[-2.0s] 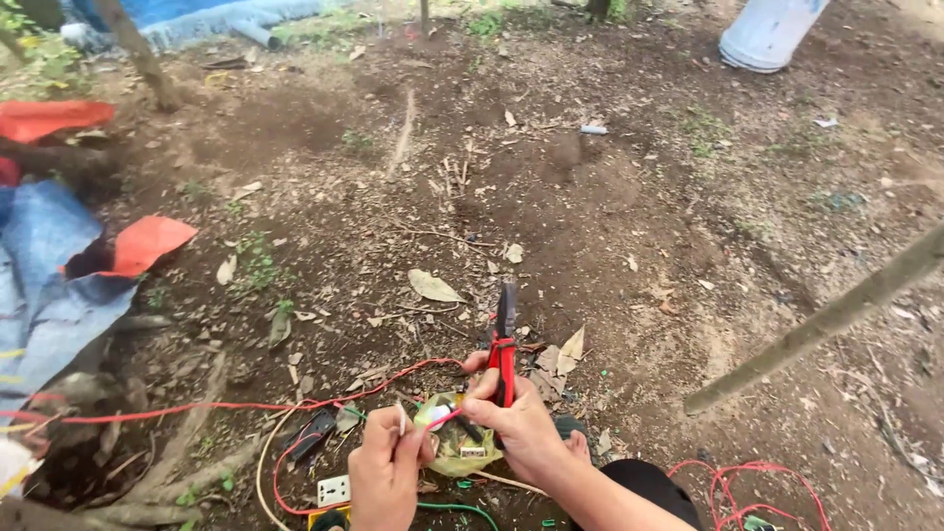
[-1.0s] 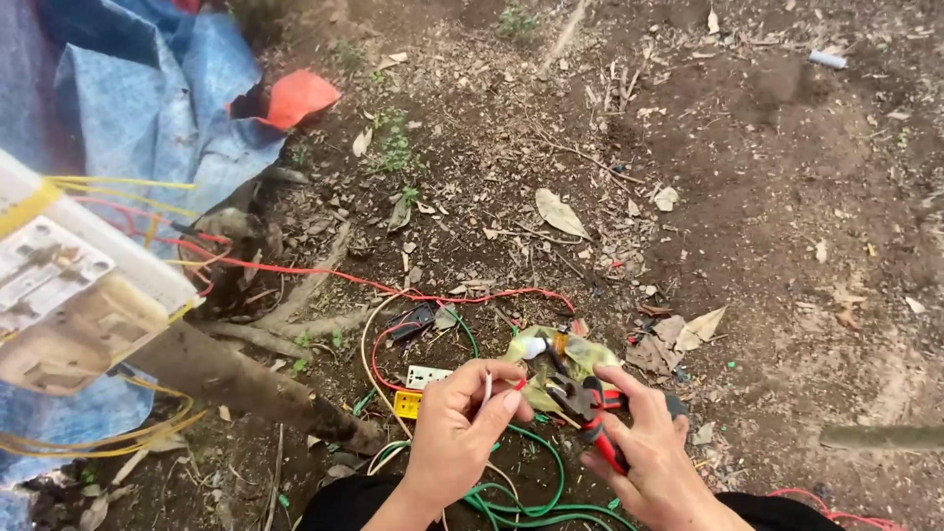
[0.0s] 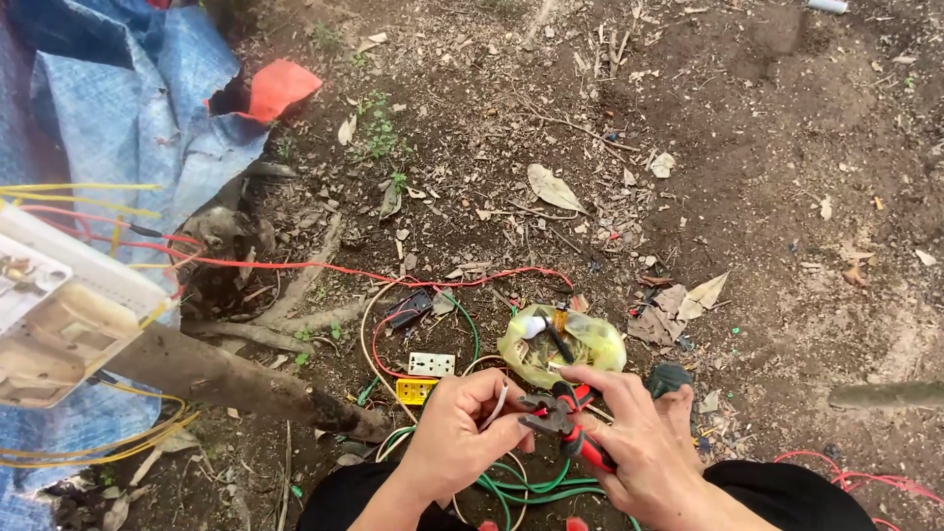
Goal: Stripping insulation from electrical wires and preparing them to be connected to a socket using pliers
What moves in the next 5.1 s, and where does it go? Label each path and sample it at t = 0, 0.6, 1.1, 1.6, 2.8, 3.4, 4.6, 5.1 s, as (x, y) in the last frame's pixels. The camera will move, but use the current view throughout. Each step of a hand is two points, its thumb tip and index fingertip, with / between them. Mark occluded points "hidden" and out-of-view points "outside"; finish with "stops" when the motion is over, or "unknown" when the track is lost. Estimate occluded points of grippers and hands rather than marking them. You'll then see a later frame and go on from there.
red and black pliers: (572, 419) (568, 415) (564, 410) (569, 441) (561, 409) (575, 434) (575, 429) (569, 421)
green cable with red and white wire ends: (501, 400) (497, 394) (502, 400) (508, 431) (497, 399) (502, 426) (507, 417) (506, 390)
left hand: (523, 422)/(521, 428) (526, 404)/(524, 415) (524, 414)/(529, 420) (531, 450)/(533, 460) (521, 410)/(510, 434) (534, 431)/(533, 447) (532, 430)/(527, 451) (529, 400)/(526, 419)
right hand: (573, 438)/(557, 413) (591, 428)/(581, 423) (577, 422)/(557, 399) (578, 424)/(552, 404) (575, 430)/(545, 399) (587, 435)/(597, 433) (599, 438)/(596, 434) (585, 504)/(545, 424)

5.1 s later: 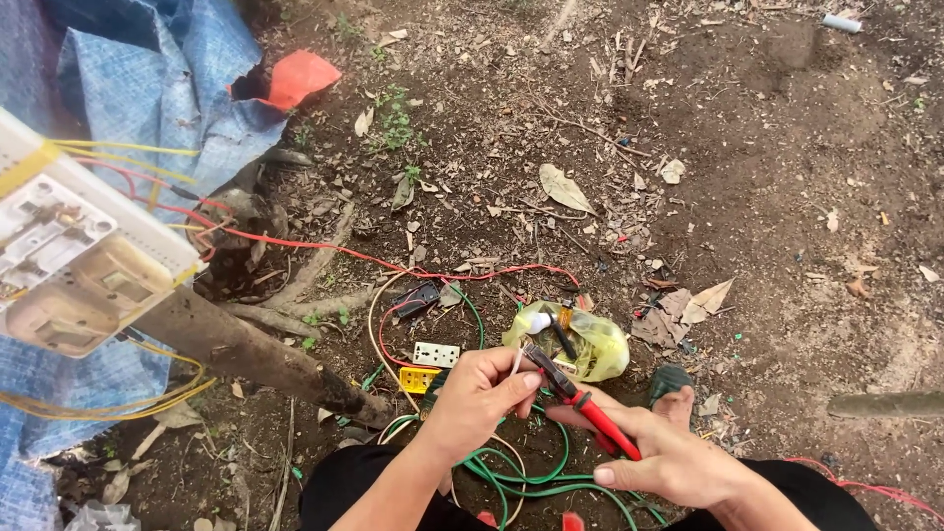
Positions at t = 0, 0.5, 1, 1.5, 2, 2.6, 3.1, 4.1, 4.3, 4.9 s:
red and black pliers: (578, 398) (583, 394) (583, 391) (583, 396) (579, 396) (581, 399) (582, 395) (586, 389) (588, 390) (575, 374)
left hand: (540, 376)/(537, 395) (542, 373)/(510, 394) (547, 383)/(518, 400) (561, 387)/(519, 402) (557, 388)/(527, 392) (572, 400)/(509, 395) (563, 382)/(516, 398) (571, 387)/(529, 373) (574, 387)/(526, 382) (564, 363)/(532, 369)
right hand: (592, 475)/(554, 402) (596, 462)/(560, 410) (604, 421)/(591, 405) (592, 425)/(567, 400) (586, 453)/(556, 429) (586, 463)/(556, 422) (591, 459)/(562, 396) (585, 454)/(557, 419) (591, 454)/(560, 422) (582, 445)/(552, 393)

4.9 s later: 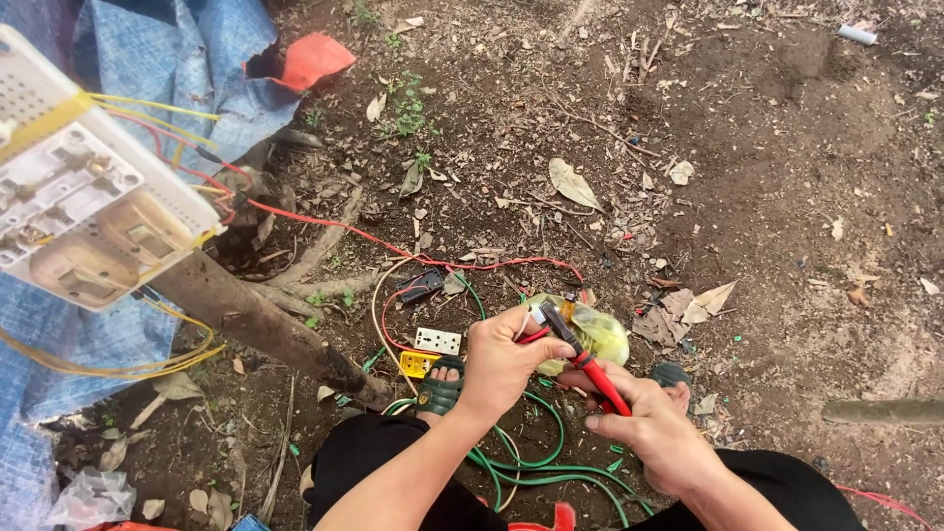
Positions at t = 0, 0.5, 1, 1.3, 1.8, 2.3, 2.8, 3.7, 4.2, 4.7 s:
red and black pliers: (583, 360) (595, 363) (595, 364) (598, 370) (596, 382) (592, 371) (595, 363) (605, 360) (601, 357) (589, 367)
green cable with red and white wire ends: (527, 333) (535, 331) (540, 341) (540, 349) (539, 353) (533, 346) (537, 338) (530, 324) (533, 335) (523, 329)
left hand: (574, 348)/(542, 351) (554, 338)/(542, 359) (556, 345)/(533, 366) (581, 370)/(545, 370) (583, 371)/(528, 373) (577, 355)/(524, 368) (581, 347)/(532, 359) (542, 328)/(553, 322) (555, 338)/(530, 354) (536, 331)/(527, 349)
right hand: (586, 429)/(559, 378) (600, 433)/(570, 374) (609, 413)/(584, 369) (602, 422)/(580, 389) (601, 450)/(575, 387) (595, 429)/(569, 391) (596, 421)/(569, 388) (612, 382)/(608, 370) (607, 386)/(607, 372) (590, 415)/(576, 372)

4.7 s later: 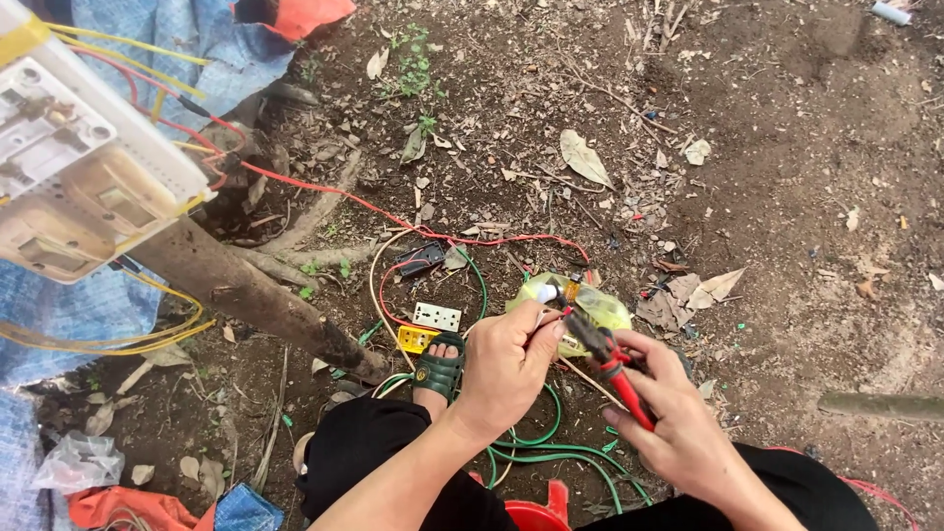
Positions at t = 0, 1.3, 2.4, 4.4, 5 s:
red and black pliers: (609, 360) (617, 475) (744, 427) (603, 528) (613, 481)
green cable with red and white wire ends: (544, 320) (531, 451) (404, 381) (510, 508) (497, 464)
left hand: (559, 323)/(547, 342) (543, 465)/(539, 457) (429, 401)/(435, 377) (511, 495)/(487, 493) (503, 465)/(509, 465)
right hand: (607, 411)/(594, 364) (670, 482)/(642, 466) (757, 461)/(739, 445) (638, 519)/(616, 507) (642, 463)/(634, 460)

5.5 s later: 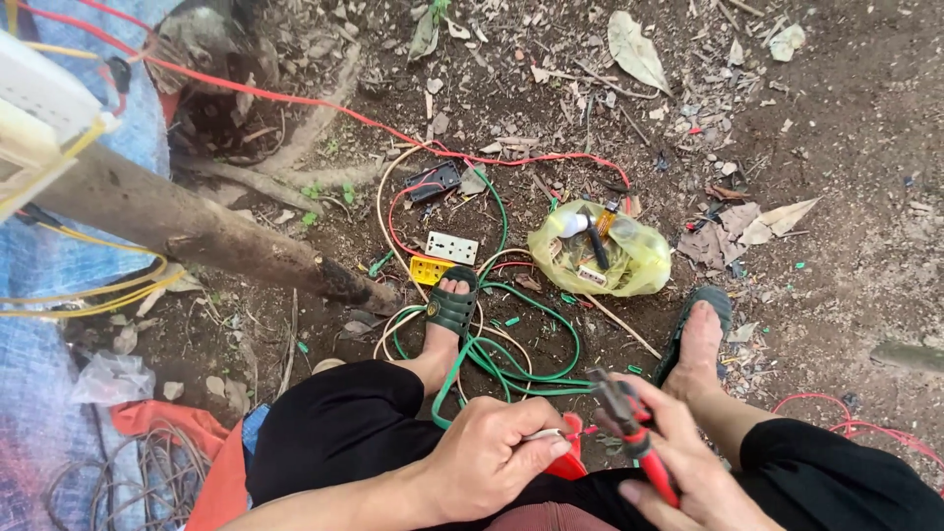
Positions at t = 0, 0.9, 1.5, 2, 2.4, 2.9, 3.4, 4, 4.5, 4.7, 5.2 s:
red and black pliers: (634, 435) (579, 456) (578, 446) (593, 377) (621, 338) (745, 305) (699, 363) (641, 367) (660, 350) (649, 364) (657, 353)
green cable with red and white wire ends: (543, 435) (540, 449) (543, 446) (558, 378) (581, 345) (588, 318) (600, 333) (584, 344) (585, 331) (578, 319) (572, 313)
left hand: (566, 442)/(565, 448) (575, 454)/(584, 459) (580, 477)/(587, 437) (613, 416)/(569, 408) (648, 381)/(609, 370) (604, 327)/(598, 292) (597, 342)/(615, 344) (583, 344)/(597, 338) (582, 338)/(598, 333) (573, 329)/(593, 328) (568, 323)/(588, 325)
right hand: (620, 486)/(600, 428) (566, 499)/(553, 446) (582, 488)/(599, 444) (606, 445)/(567, 401) (628, 406)/(624, 392) (714, 363)/(757, 315) (658, 411)/(647, 333) (643, 400)/(653, 366) (652, 413)/(643, 395) (668, 397)/(673, 381) (649, 417)/(671, 378)

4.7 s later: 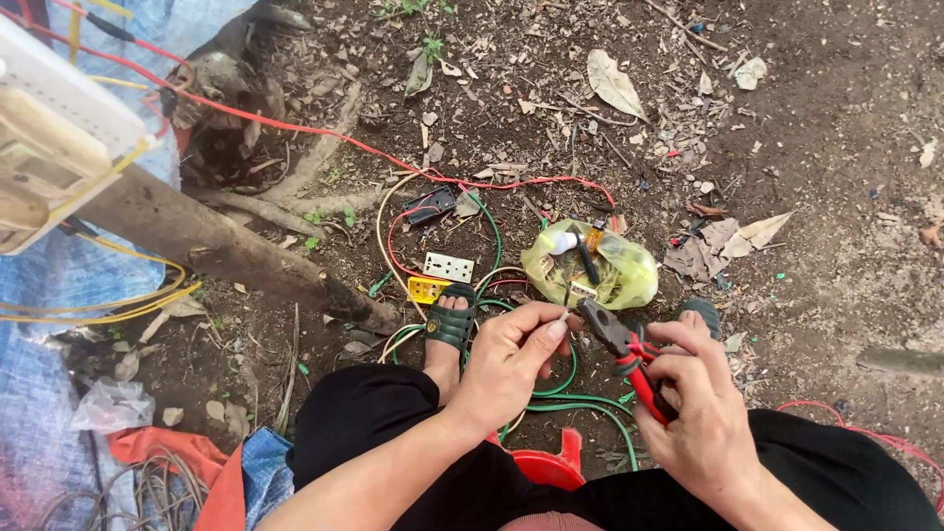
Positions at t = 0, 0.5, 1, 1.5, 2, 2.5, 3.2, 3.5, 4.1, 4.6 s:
red and black pliers: (631, 357) (639, 347) (690, 354) (628, 347) (614, 365) (614, 378) (610, 371) (634, 364) (627, 365) (615, 362)
green cable with red and white wire ends: (563, 316) (558, 311) (561, 316) (556, 310) (557, 346) (555, 350) (553, 349) (559, 337) stops
left hand: (559, 324)/(578, 324) (554, 319)/(573, 322) (558, 324)/(577, 326) (555, 322)/(575, 317) (572, 350)/(589, 352) (568, 361)/(564, 382) (566, 361)/(574, 339) (553, 347)/(566, 346) (548, 340)/(553, 335) (555, 339)/(557, 336)
right hand: (651, 387)/(653, 370) (635, 409)/(652, 368) (659, 427)/(670, 361) (642, 388)/(618, 348) (627, 398)/(615, 366) (631, 413)/(607, 394) (626, 410)/(602, 374) (652, 416)/(607, 373) (645, 402)/(619, 378) (634, 407)/(610, 369)

